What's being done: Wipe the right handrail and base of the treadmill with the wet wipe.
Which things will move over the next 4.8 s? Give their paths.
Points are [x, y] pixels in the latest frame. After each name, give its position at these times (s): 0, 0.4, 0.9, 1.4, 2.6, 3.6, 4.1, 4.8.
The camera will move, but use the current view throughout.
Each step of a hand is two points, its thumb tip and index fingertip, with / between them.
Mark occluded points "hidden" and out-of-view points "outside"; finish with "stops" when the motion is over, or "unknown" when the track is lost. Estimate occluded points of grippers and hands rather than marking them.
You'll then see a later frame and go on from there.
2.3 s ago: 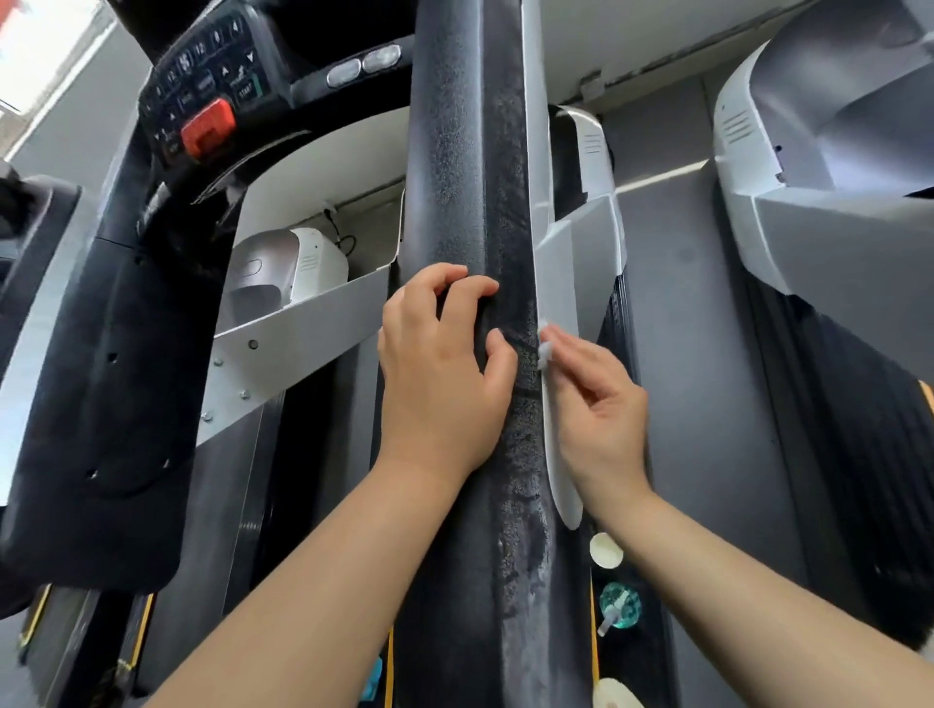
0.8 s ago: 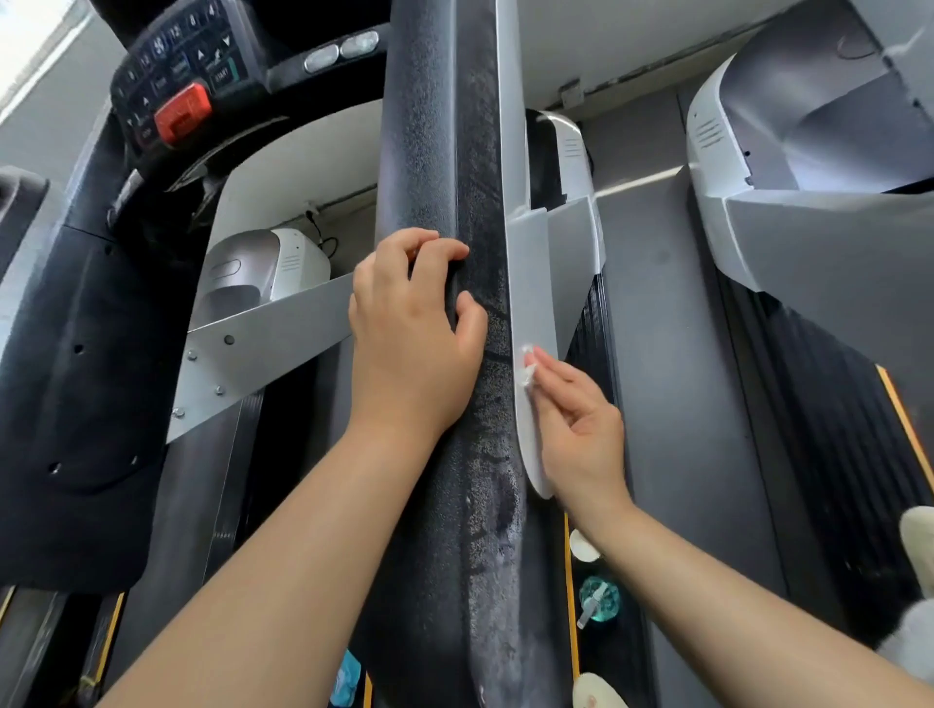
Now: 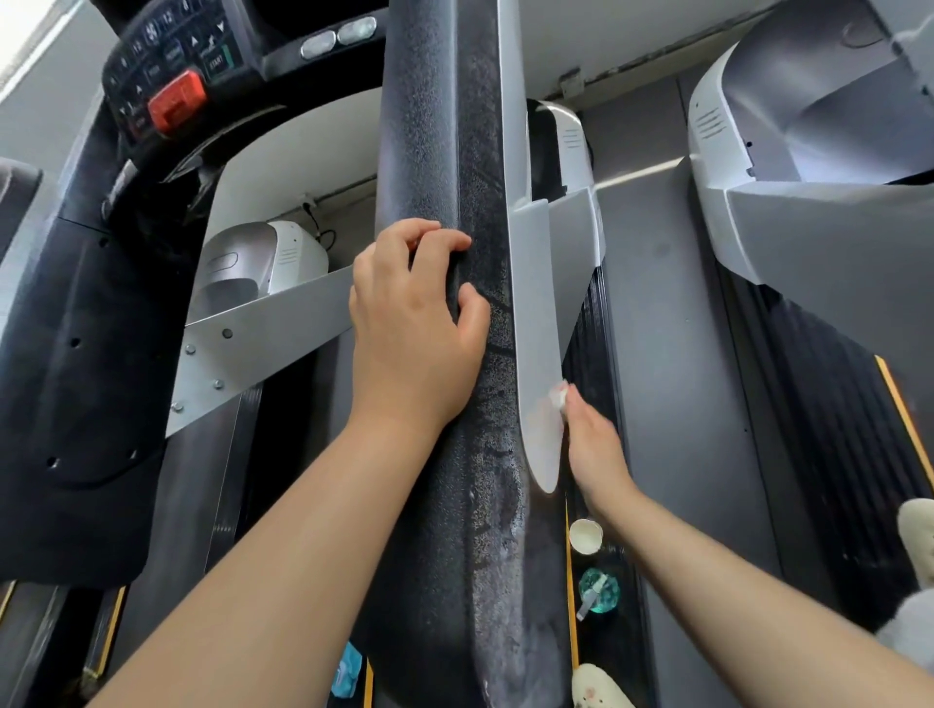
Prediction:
white wet wipe: [558, 397] [558, 426] [514, 525] [487, 595] [386, 390] [391, 593] [393, 676] [410, 637]
left hand: [461, 282]/[457, 245] [461, 282]/[458, 246] [459, 288]/[454, 257] [406, 502]/[406, 443] [351, 514]/[365, 451] outside/[404, 651] outside/[428, 679] outside/[423, 665]
right hand: [563, 390]/[555, 377] [563, 429]/[561, 406] [492, 613]/[516, 490] outside/[481, 578] [393, 455]/[380, 372] outside/[358, 639] outside/[428, 639] [510, 694]/[421, 621]

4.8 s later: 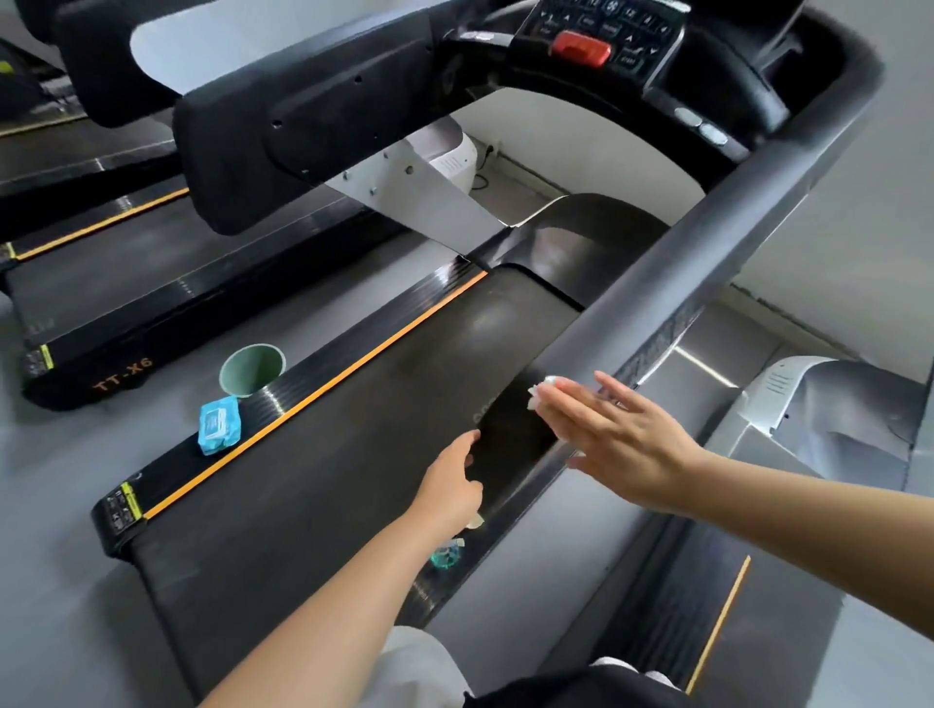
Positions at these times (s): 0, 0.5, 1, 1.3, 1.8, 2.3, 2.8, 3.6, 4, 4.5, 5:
white wet wipe: [537, 394] [505, 406] [483, 444] [472, 465] [467, 483] [474, 494] [509, 497] [509, 385] [560, 335] hidden hidden
left hand: [472, 483]/[474, 426] [460, 520]/[452, 465] [469, 523]/[457, 485] [472, 524]/[474, 487] [470, 535]/[462, 493] [471, 538]/[459, 499] [442, 523]/[443, 480] [500, 384]/[510, 350] [548, 342]/[567, 330] [587, 298]/[607, 292] [604, 279]/[622, 279]
right hand: [566, 451]/[545, 394] [558, 465]/[530, 414] [513, 489]/[463, 448] [511, 513]/[460, 480] [512, 511]/[458, 485] [518, 522]/[468, 503] [564, 513]/[510, 509] [499, 379]/[515, 369] [602, 306]/[603, 288] [593, 301]/[626, 270] [594, 301]/[624, 269]

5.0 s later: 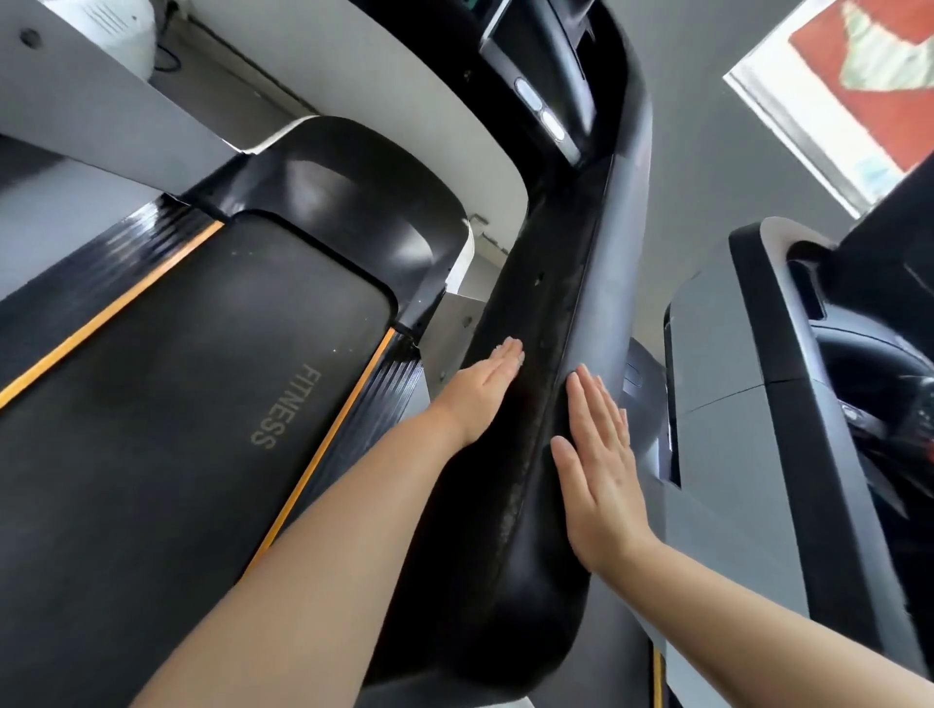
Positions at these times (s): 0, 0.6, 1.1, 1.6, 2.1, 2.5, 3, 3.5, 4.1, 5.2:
white wet wipe: hidden [534, 332] [537, 348] [487, 505] [450, 475] [457, 479] [419, 462] [406, 511] [473, 566] [435, 582]
left hand: [517, 356]/[522, 341] [549, 348]/[556, 322] [539, 376]/[546, 343] [461, 564]/[491, 502] [445, 510]/[459, 470] [451, 519]/[462, 474] [419, 459]/[431, 461] [413, 511]/[422, 503] [466, 658]/[479, 560] [441, 651]/[445, 564]
right hand: [558, 434]/[574, 371] [558, 434]/[573, 372] [559, 435]/[574, 373] [560, 435]/[574, 373] [533, 439]/[557, 375] [520, 460]/[535, 383] [522, 457]/[535, 382] [526, 461]/[536, 383] [547, 457]/[546, 384] [554, 460]/[546, 386]

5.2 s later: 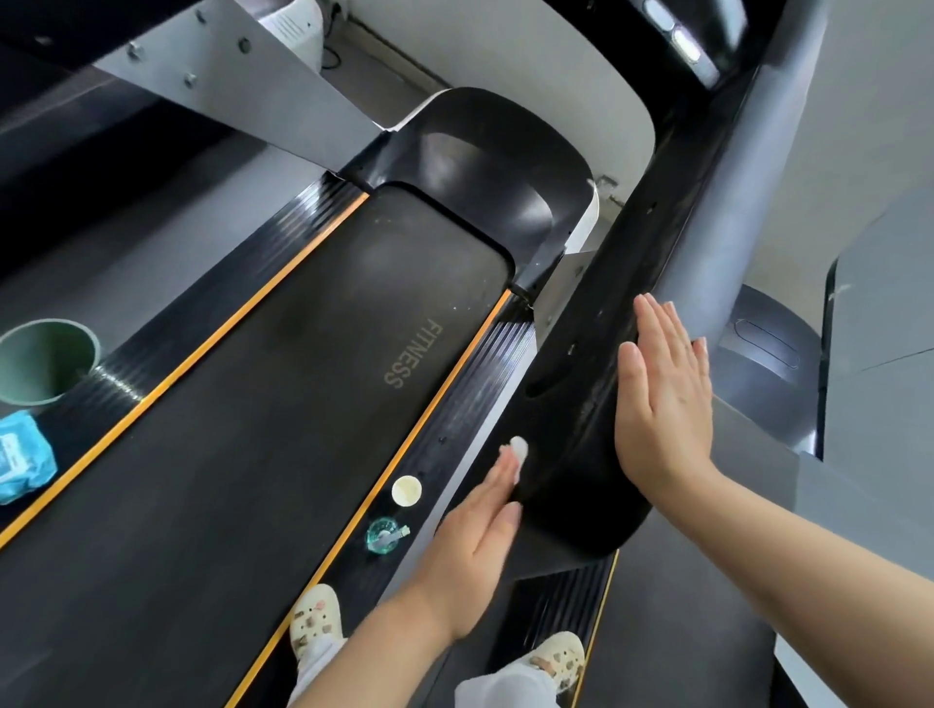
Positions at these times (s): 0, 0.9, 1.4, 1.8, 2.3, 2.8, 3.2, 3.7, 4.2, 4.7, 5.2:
white wet wipe: [518, 451] [454, 493] [449, 509] [497, 491] [656, 424] [719, 416] [706, 356] [692, 365] [703, 369] [756, 338] [736, 359]
left hand: [518, 502]/[528, 441] [447, 511]/[458, 492] [441, 522]/[449, 502] [503, 533]/[485, 482] [670, 515]/[652, 438] [707, 442]/[696, 415] [691, 399]/[700, 373] [694, 401]/[689, 372] [694, 401]/[715, 371] stops
right hand: [634, 345]/[639, 292] [632, 346]/[643, 293] [635, 348]/[645, 293] [669, 355]/[660, 301] [741, 428]/[744, 385] [716, 459]/[732, 408] [703, 367]/[717, 341] [696, 370]/[698, 348] [710, 371]/[704, 345] [768, 359]/[753, 308] [741, 374]/[741, 342]

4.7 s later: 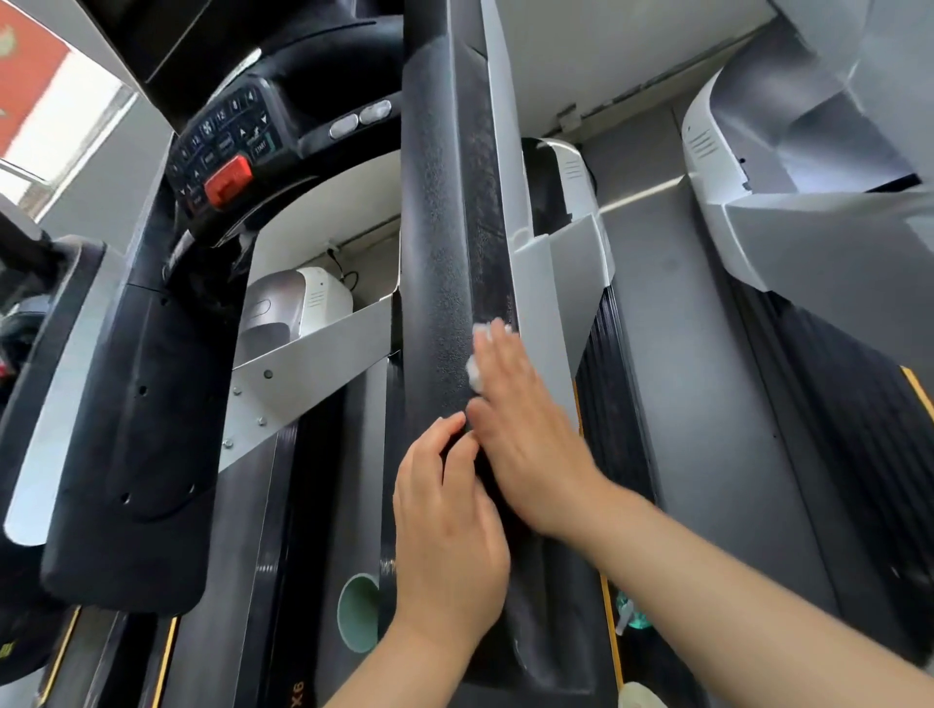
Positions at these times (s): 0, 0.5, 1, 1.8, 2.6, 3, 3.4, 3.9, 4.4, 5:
white wet wipe: [476, 365] [501, 380] [524, 360] [537, 325] [559, 362] [533, 399] [535, 461] [551, 460] [576, 474] [578, 482]
left hand: [467, 477]/[474, 423] [470, 476]/[478, 424] [467, 479]/[481, 426] [465, 465]/[479, 418] [487, 414]/[485, 369] stops
right hand: [467, 399]/[478, 321] [496, 404]/[513, 344] [525, 367]/[533, 325] [544, 319]/[542, 296] [562, 349]/[558, 345] [536, 421]/[531, 369] [534, 514]/[537, 426] [561, 488]/[562, 432] [569, 489]/[580, 455] [577, 471]/[578, 442]

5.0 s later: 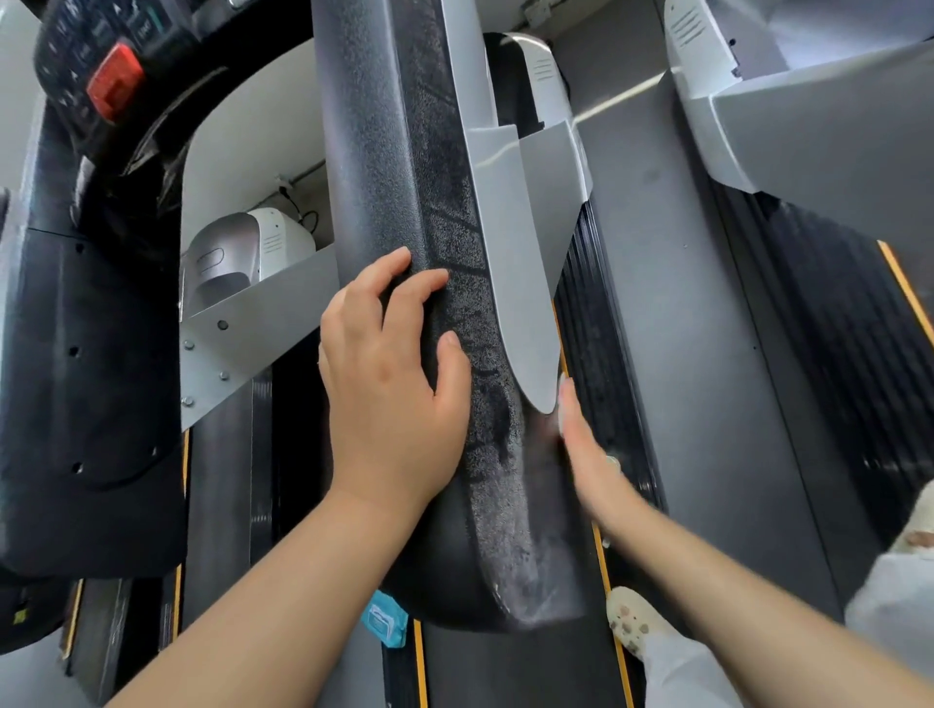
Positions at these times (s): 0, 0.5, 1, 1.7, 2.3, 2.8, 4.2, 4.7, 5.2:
white wet wipe: [560, 404] [537, 374] [516, 367] [523, 567] [563, 489] [558, 471] [580, 521] [574, 510] [556, 455]
left hand: [443, 327]/[434, 269] [441, 328]/[432, 270] [445, 331]/[435, 268] [449, 339]/[433, 266] [482, 513]/[446, 441] [474, 517]/[443, 443] stops
right hand: [560, 391]/[559, 361] [549, 370]/[551, 335] [513, 402]/[525, 329] [504, 629]/[525, 522] [555, 497]/[569, 456] [559, 497]/[561, 426] [577, 539]/[587, 500] [579, 526]/[579, 484] [555, 470]/[566, 419]

